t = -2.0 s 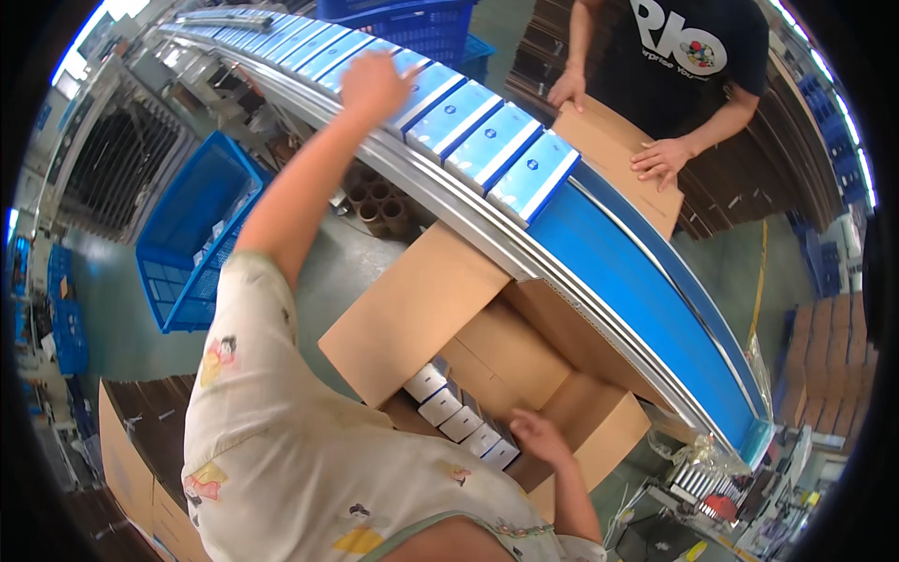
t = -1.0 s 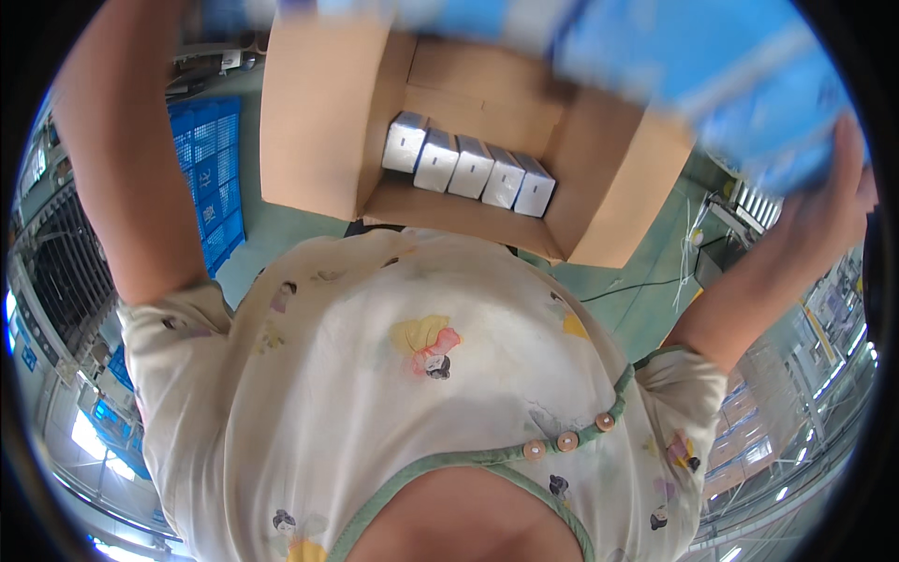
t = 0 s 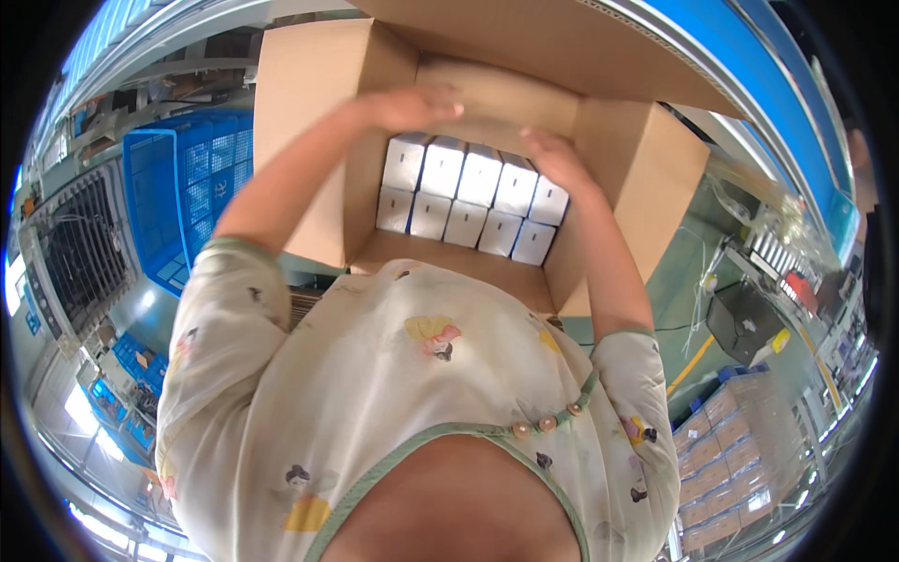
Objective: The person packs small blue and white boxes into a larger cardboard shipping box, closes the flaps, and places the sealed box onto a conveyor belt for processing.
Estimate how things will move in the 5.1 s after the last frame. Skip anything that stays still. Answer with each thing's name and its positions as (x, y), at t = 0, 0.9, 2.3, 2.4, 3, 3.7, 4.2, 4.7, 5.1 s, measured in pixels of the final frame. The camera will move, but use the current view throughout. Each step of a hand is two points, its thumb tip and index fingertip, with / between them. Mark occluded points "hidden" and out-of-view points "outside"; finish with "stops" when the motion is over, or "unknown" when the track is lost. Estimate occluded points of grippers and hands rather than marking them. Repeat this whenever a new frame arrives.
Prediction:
row of five blue and white packs: hidden outside (491, 152) (491, 154) (489, 133) stops
row of five blue and white packs: hidden hidden hidden hidden hidden outside outside (595, 93) (505, 95)
left hand: (454, 109)/(448, 93) outside/(125, 6) (453, 132)/(393, 96) (456, 125)/(404, 94) (446, 58)/(435, 62) outside outside (283, 11)/outside (443, 90)/(406, 51)
right hand: (528, 136)/(532, 132) (576, 209)/(575, 189) (558, 156)/(595, 158) (555, 146)/(588, 150) (520, 98)/(521, 95) (617, 170)/(612, 148) outside (778, 182)/(810, 150) (562, 125)/(622, 111)

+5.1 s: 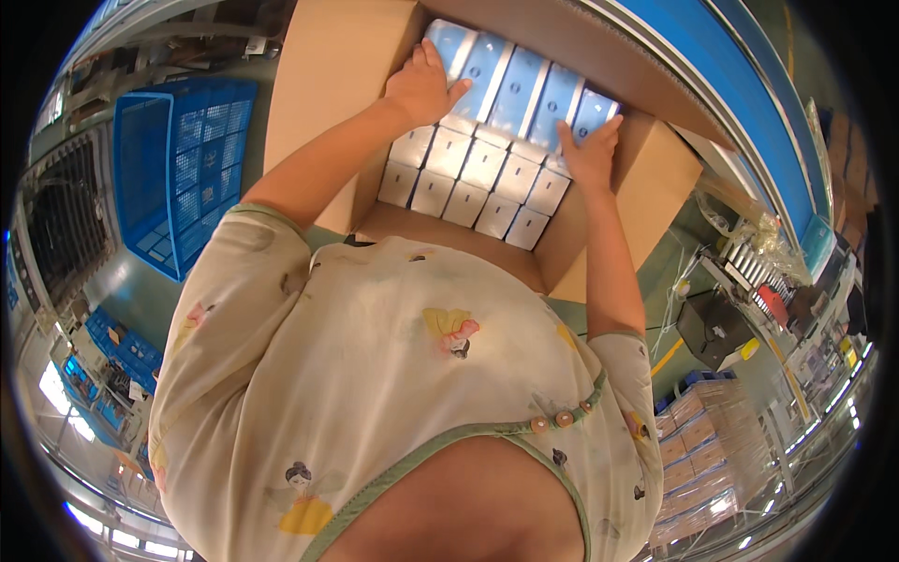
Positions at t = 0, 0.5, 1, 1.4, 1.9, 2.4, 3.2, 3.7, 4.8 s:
row of five blue and white packs: hidden hidden hidden outside outside hidden (460, 224) (465, 221) (451, 221)
left hand: (464, 81)/(432, 40) (478, 47)/(470, 36) (430, 61)/(446, 36) unknown
right hand: (565, 126)/(620, 119) (530, 81)/(535, 74) (548, 146)/(564, 109) (543, 211)/(558, 181) (659, 130)/(671, 98) outside (499, 190)/(502, 190) (507, 199)/(513, 203) outside

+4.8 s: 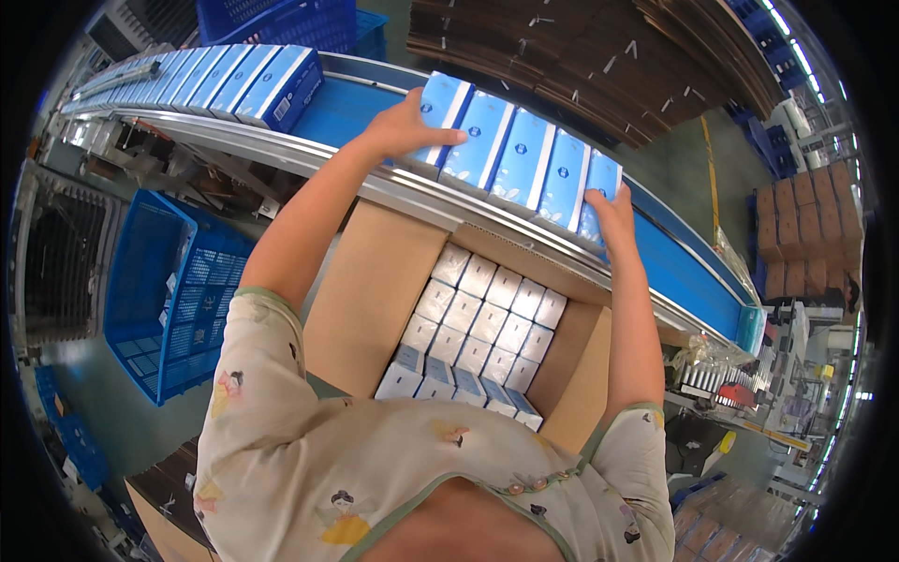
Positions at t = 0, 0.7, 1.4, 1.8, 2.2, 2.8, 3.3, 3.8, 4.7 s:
row of five blue and white packs: (523, 162) (478, 371) (480, 361) (452, 356) (474, 367) stops
row of five blue and white packs: (246, 79) (246, 79) (296, 76) (330, 99) (459, 139) (575, 287) (484, 325) (501, 324) (498, 330)
row of five blue and white packs: hidden hidden hidden hidden (222, 78) (222, 78) (222, 78) (222, 78) (404, 118)
left hand: (463, 138)/(423, 93) (441, 337)/(413, 312) (333, 100)/(326, 86) (262, 72)/(247, 72) (381, 101)/(350, 72) (484, 275)/(431, 164) (470, 276)/(453, 268) (444, 181)/(450, 187) (325, 82)/(304, 69)
right hand: (589, 191)/(606, 176) (526, 370)/(532, 362) (515, 341)/(517, 347) (509, 351)/(511, 344) (586, 215)/(599, 198) (645, 333)/(688, 305) (535, 318)/(546, 322) (514, 316)/(519, 306) (578, 277)/(579, 257)

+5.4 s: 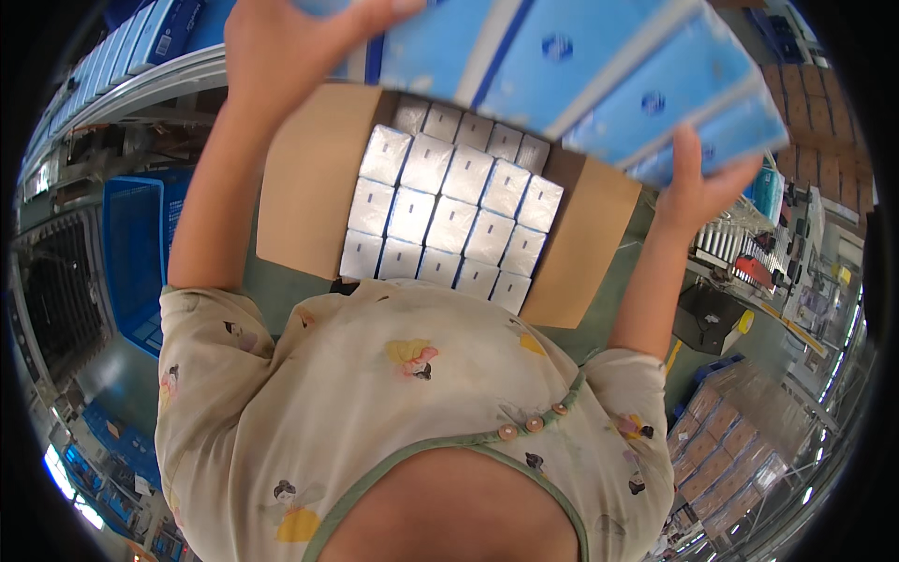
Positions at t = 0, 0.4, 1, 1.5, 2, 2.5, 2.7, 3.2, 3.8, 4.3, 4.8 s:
cardboard shipping box: (449, 204) (449, 204) (449, 204) (449, 204) (453, 187) (452, 180) (462, 182) (462, 188) (455, 185) (466, 194) (436, 183)
row of five blue and white packs: (562, 63) (485, 153) (487, 142) (486, 129) (487, 132) (487, 132) (487, 132) (487, 132) hidden hidden hidden
left hand: (397, 16)/outside (429, 152)/(378, 92) (439, 143)/(440, 95) (420, 154)/(432, 114) (300, 191)/(281, 175) (350, 267)/(311, 250) (359, 295)/(330, 275) (335, 285)/(373, 259) (422, 203)/(439, 148) (417, 236)/(433, 174) (298, 198)/(284, 198)
right hand: (677, 118)/(732, 112) (544, 182)/(593, 165) (510, 144)/(522, 112) (528, 206)/(546, 172) (499, 336)/(504, 323) (484, 317)/(487, 317) (482, 326)/(485, 326) (492, 297)/(504, 261) (459, 292)/(467, 258) (593, 283)/(612, 282) (465, 228)/(493, 198)

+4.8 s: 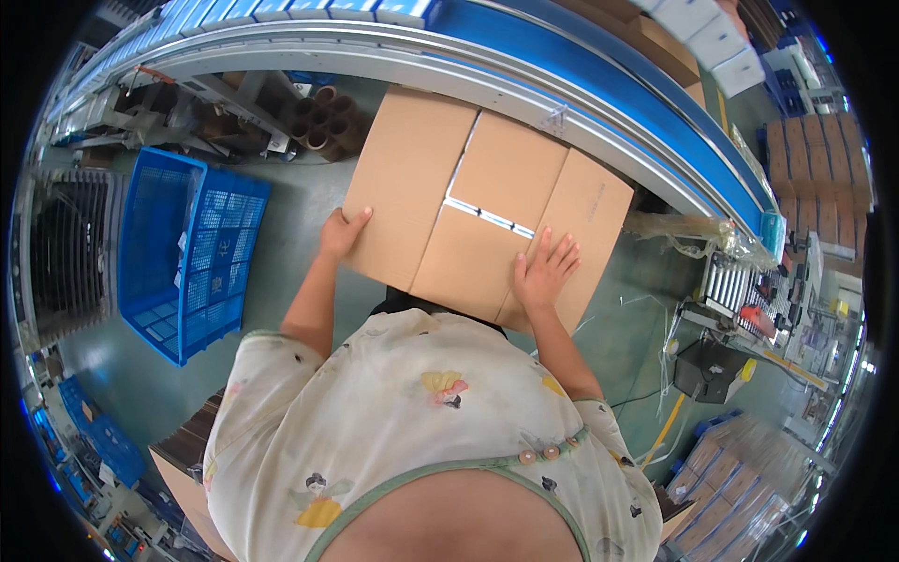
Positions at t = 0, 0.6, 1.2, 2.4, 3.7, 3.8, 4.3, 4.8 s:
cardboard shipping box: (485, 218) (528, 229) (528, 234) (557, 267) (645, 343) (653, 350) (723, 365) (758, 299)
left hand: (363, 207)/(344, 207) (491, 282)/(510, 245) (441, 240)/(445, 237) (527, 176)/(510, 172) (642, 259)/(618, 250) (651, 266)/(628, 257) (730, 296)/(716, 291) (756, 245)/(743, 243)
right hand: (521, 256)/(550, 229) (520, 259)/(543, 234) (511, 259)/(534, 232) (577, 294)/(566, 287) (638, 391)/(627, 376) (644, 396)/(633, 382) (699, 413)/(690, 399) (749, 326)/(741, 317)

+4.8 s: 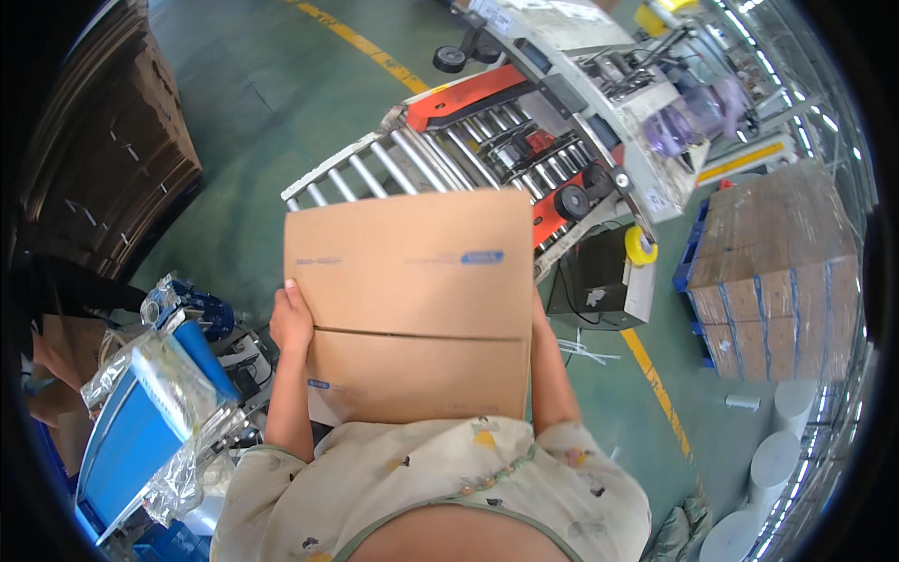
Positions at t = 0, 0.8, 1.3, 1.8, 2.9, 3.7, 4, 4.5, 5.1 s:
cardboard shipping box: (413, 312) (409, 207) (449, 163) (492, 134) hidden hidden hidden hidden hidden
left hand: (289, 279)/(290, 293) (319, 247)/(294, 241) (389, 173)/(351, 165) (352, 345)/(348, 344) outside outside unknown
right hand: (525, 275)/(504, 273) (437, 199)/(434, 162) (474, 140)/(474, 112) (454, 166)/(455, 127) outside outside unknown

